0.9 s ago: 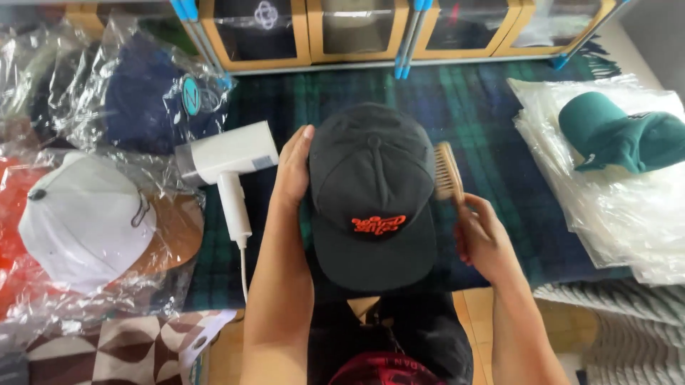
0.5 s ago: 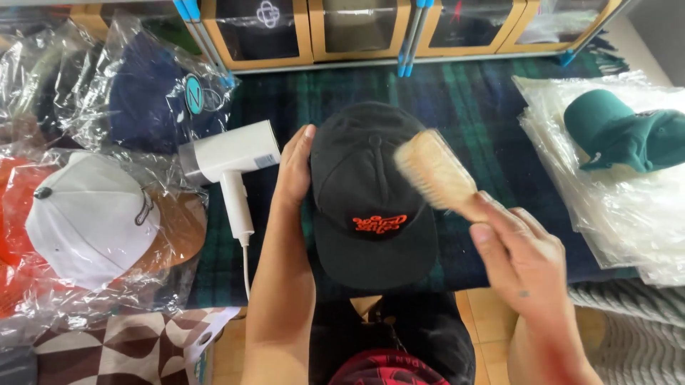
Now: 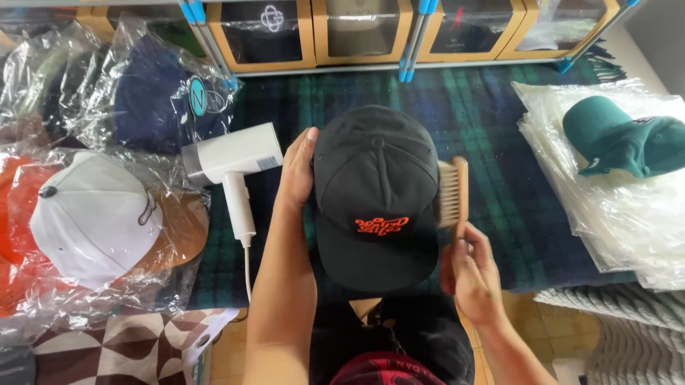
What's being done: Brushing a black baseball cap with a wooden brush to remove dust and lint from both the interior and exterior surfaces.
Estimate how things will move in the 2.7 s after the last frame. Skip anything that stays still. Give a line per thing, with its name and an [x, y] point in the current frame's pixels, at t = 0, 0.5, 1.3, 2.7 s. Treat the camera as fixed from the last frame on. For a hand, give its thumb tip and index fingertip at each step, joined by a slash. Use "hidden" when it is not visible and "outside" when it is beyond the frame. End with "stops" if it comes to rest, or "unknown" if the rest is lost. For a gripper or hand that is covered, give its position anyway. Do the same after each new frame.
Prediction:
wooden brush: [455, 205] [423, 116] [410, 123] [376, 116]
left hand: [314, 130]/[316, 153] [313, 135]/[326, 149] [312, 134]/[328, 146] [361, 140]/[353, 112]
right hand: [465, 242]/[458, 224] [454, 156]/[444, 144] [453, 157]/[442, 142] [422, 122]/[401, 118]

